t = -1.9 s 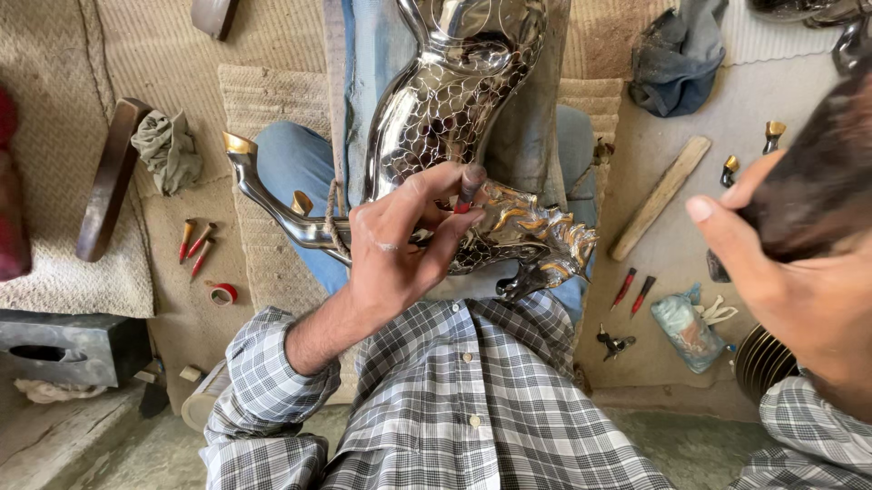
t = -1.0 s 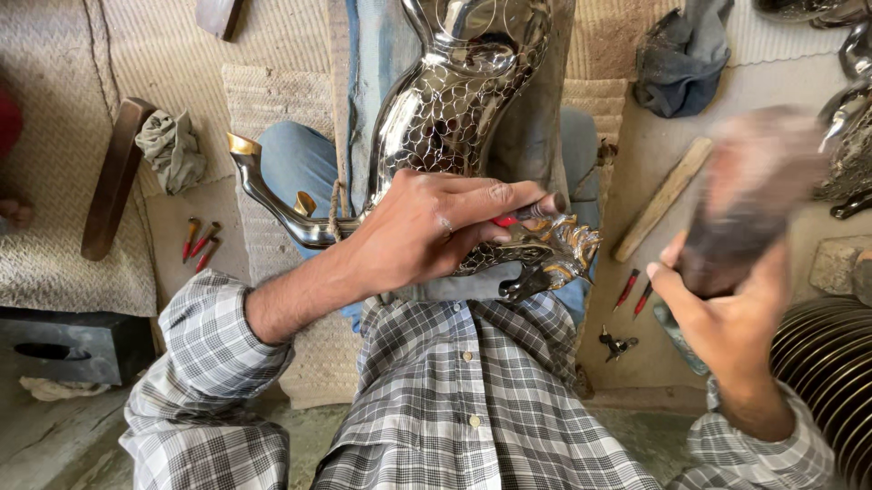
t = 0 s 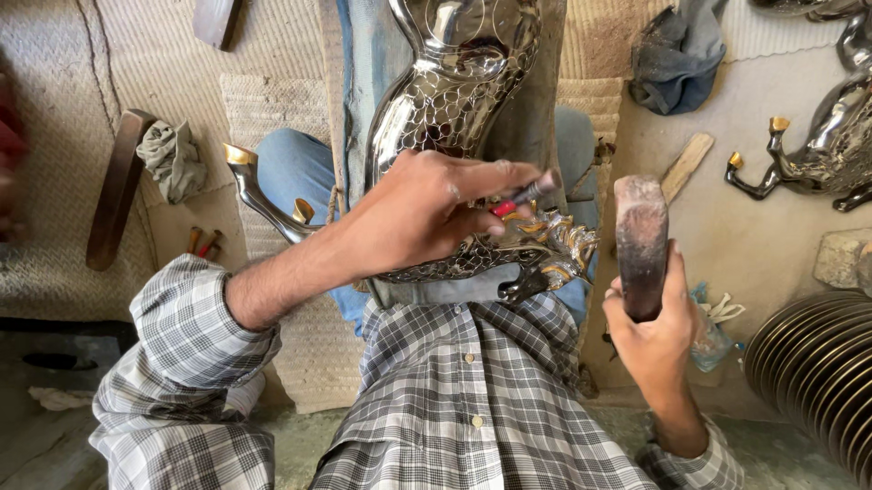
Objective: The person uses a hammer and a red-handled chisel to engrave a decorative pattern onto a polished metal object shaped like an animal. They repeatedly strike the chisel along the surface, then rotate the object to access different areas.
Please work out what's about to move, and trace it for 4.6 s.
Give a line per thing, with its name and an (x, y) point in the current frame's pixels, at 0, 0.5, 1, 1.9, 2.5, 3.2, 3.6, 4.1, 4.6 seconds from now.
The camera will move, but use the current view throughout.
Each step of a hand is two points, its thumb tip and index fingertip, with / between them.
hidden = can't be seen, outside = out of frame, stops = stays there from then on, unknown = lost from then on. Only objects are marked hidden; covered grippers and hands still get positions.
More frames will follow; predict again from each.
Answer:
red-handled metal chisel: (522, 197) (529, 207) (502, 193) (450, 222) (414, 211) (495, 202) (511, 223) (527, 244) (520, 229)
dark wooden mallet with a worn end: (642, 248) (663, 217) (680, 150) (570, 179) (684, 139) (761, 274) (664, 225) (682, 263) (742, 303)
left hand: (494, 221)/(533, 162) (492, 226)/(544, 183) (475, 214)/(510, 162) (453, 226)/(439, 194) (437, 216)/(424, 198) (479, 230)/(504, 174) (469, 231)/(524, 198) (491, 255)/(548, 226) (488, 245)/(545, 208)
right hand: (617, 290)/(670, 242) (638, 270)/(685, 210) (649, 235)/(688, 147) (699, 202)/(594, 129) (665, 278)/(716, 118) (678, 273)/(826, 224) (620, 281)/(677, 226) (602, 299)/(636, 270) (633, 299)/(720, 273)

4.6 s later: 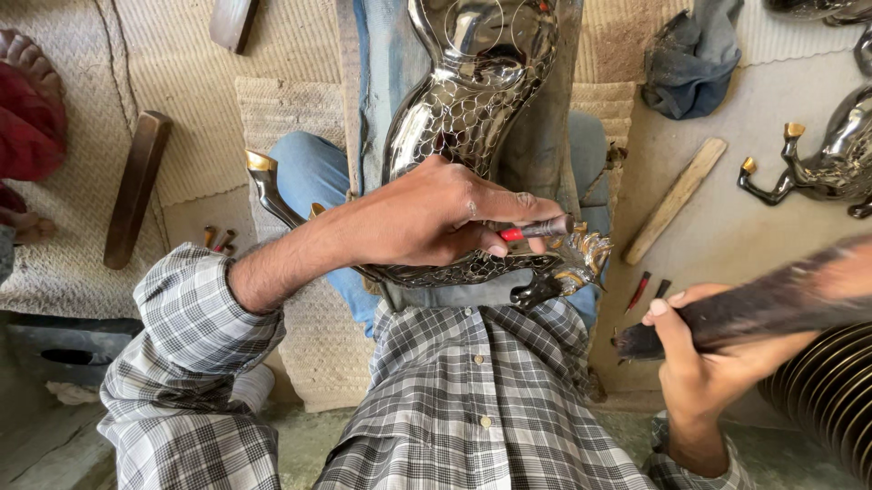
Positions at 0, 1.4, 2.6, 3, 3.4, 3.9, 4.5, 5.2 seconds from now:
red-handled metal chisel: (534, 230) (471, 198) (526, 255) (531, 245) (527, 244) (493, 227) (482, 216) (528, 253)
dark wooden mallet with a worn end: (756, 306) (625, 131) (601, 282) (719, 292) (616, 265) (688, 196) (789, 171) (642, 275)
left hand: (501, 245)/(560, 209) (470, 226)/(469, 171) (497, 255)/(553, 233) (497, 255)/(557, 231) (469, 247)/(540, 226) (470, 239)/(504, 201) (468, 227)/(492, 188) (497, 263)/(561, 239)
right hand: (645, 301)/(734, 275) (662, 210)/(642, 122) (595, 318)/(660, 282) (617, 313)/(688, 280) (608, 308)/(638, 275) (646, 261)/(698, 194) (679, 241)/(797, 147) (589, 309)/(639, 277)

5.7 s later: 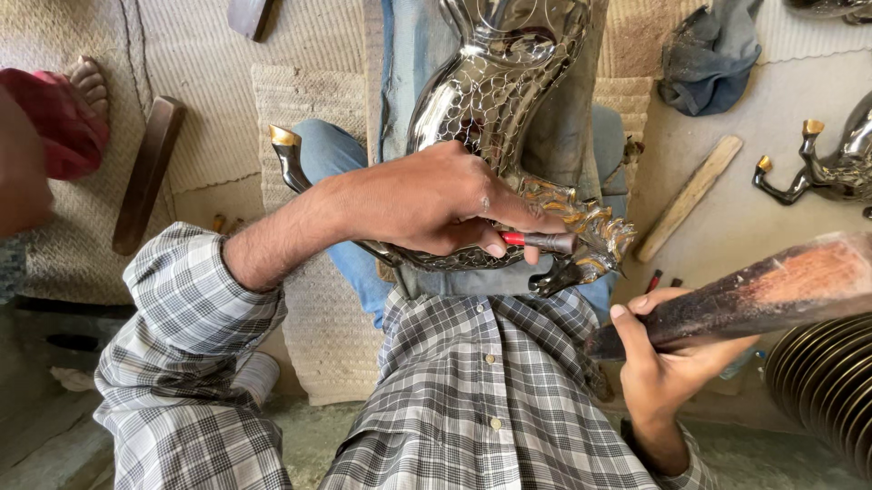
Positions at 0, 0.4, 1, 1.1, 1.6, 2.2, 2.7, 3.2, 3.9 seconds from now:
red-handled metal chisel: (538, 241) (541, 243) (535, 239) (531, 225) (484, 215) (464, 192) (518, 216) (531, 241) (542, 241)
dark wooden mallet with a worn end: (743, 299) (634, 274) (631, 264) (714, 251) (607, 203) (693, 148) (758, 324) (622, 267) (638, 288)
left hand: (502, 257)/(566, 223) (506, 253)/(568, 228) (495, 240)/(569, 217) (488, 234)/(553, 204) (457, 217)/(491, 186) (467, 208)/(473, 165) (489, 230)/(539, 192) (498, 246)/(562, 223) (511, 260)/(578, 231)
right hand: (622, 307)/(752, 298) (604, 305)/(642, 279) (614, 290)/(655, 267) (621, 283)/(658, 258) (672, 233)/(696, 169) (651, 288)/(736, 135) (657, 320)/(825, 290) (605, 311)/(671, 278) (584, 321)/(653, 300)

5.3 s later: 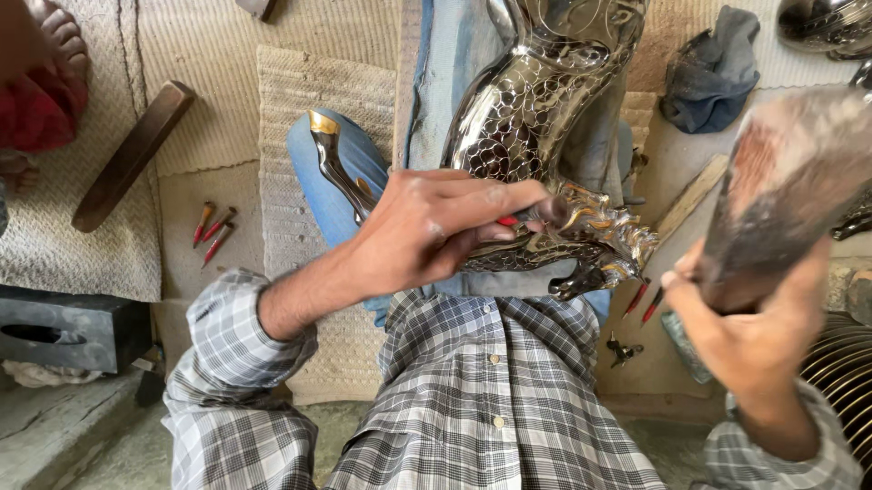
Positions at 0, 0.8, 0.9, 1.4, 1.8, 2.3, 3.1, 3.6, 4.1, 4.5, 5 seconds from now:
red-handled metal chisel: (526, 216) (490, 193) (520, 206) (549, 245) (556, 260) (559, 262) (562, 264) (545, 231) (516, 200) (504, 187) (547, 258)
dark wooden mallet with a worn end: (777, 201) (661, 167) (693, 187) (652, 273) (668, 304) (649, 306) (801, 356) (817, 276) (838, 228) (652, 168) (812, 333)
left hand: (500, 227)/(546, 194) (496, 204)/(510, 162) (510, 218)/(540, 182) (504, 242)/(578, 224) (497, 251)/(586, 245) (517, 267)/(589, 254) (521, 267)/(594, 253) (486, 227)/(565, 204) (479, 217)/(514, 164) (492, 211)/(512, 153) (485, 249)/(571, 236)
right hand: (669, 267)/(772, 212) (704, 238)/(740, 164) (693, 247)/(758, 186) (663, 303)/(742, 277) (653, 312)/(713, 297) (633, 311)/(696, 313) (674, 308)/(757, 293) (692, 288)/(783, 252) (749, 248)/(766, 234) (734, 218)/(706, 187) (706, 303)/(731, 291)

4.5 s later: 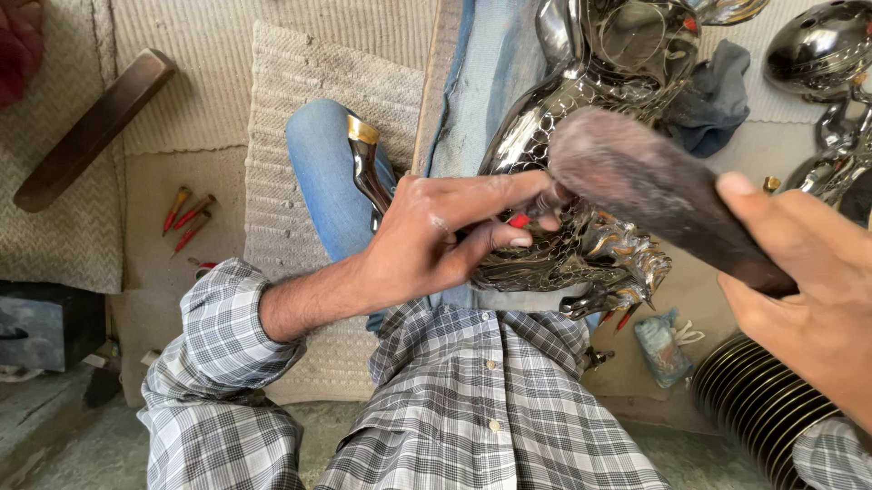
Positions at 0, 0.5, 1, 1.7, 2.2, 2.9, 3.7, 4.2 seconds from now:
red-handled metal chisel: (537, 210) (572, 282) (573, 266) (568, 247) (508, 201) (423, 250) (485, 249) (621, 240)
dark wooden mallet with a worn end: (668, 197) (797, 360) (820, 366) (827, 263) (755, 220) (631, 327) (712, 322) (713, 337)
polished engraved metal horse figure: (559, 137) (559, 137) (559, 137) (559, 137) (559, 137) (556, 174) (541, 148) (541, 148)
left hand: (517, 230)/(552, 179) (504, 266)/(601, 263) (521, 260)/(591, 251) (499, 241)/(583, 224) (511, 222)/(537, 184) (446, 271)/(436, 232) (493, 266)/(504, 232) (597, 260)/(652, 219)
right hand: (738, 251)/(723, 222) (698, 324)/(730, 318) (739, 321)/(828, 320) (730, 295)/(758, 268) (684, 303)/(797, 216) (608, 319)/(631, 310) (639, 321)/(697, 303) (611, 333)/(657, 312)

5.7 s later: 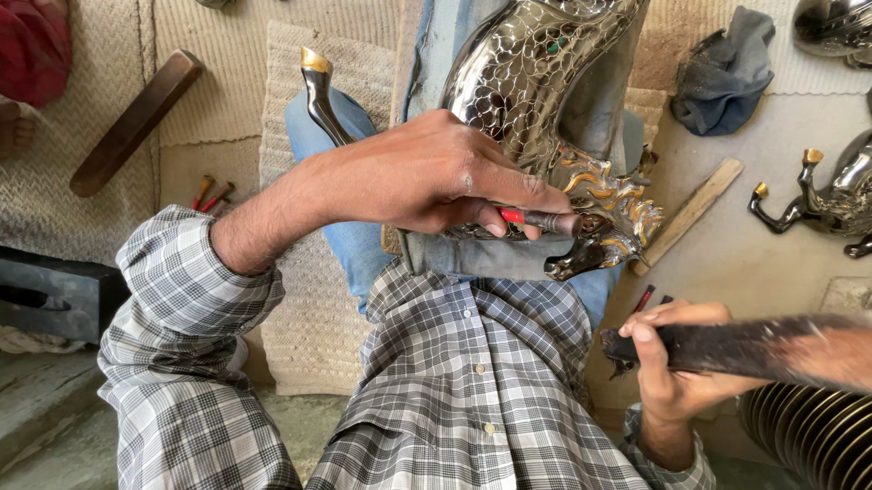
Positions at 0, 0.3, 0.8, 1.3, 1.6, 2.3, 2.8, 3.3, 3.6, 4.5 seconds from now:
red-handled metal chisel: (540, 220) (535, 229) (528, 217) (523, 218) (526, 233) (439, 194) (467, 195) (493, 196) (519, 203) (552, 213)
dark wooden mallet with a worn end: (749, 348) (706, 299) (631, 236) (760, 218) (661, 253) (637, 198) (593, 228) (643, 180) (654, 205) (658, 269)
left hand: (499, 232)/(568, 200) (488, 229)/(559, 210) (450, 216)/(547, 184) (459, 213)/(529, 193) (449, 218)/(536, 211) (460, 204)/(439, 174) (453, 224)/(442, 193) (476, 210)/(491, 182) (502, 220)/(538, 183) (512, 229)/(577, 202)
right hand: (649, 327)/(788, 332) (644, 306)/(723, 302) (656, 275)/(721, 241) (662, 267)/(747, 219) (668, 279)/(718, 250) (695, 240)/(717, 195) (706, 256)/(629, 220) (704, 254)/(705, 160) (664, 263)/(722, 191) (603, 305)/(653, 279)

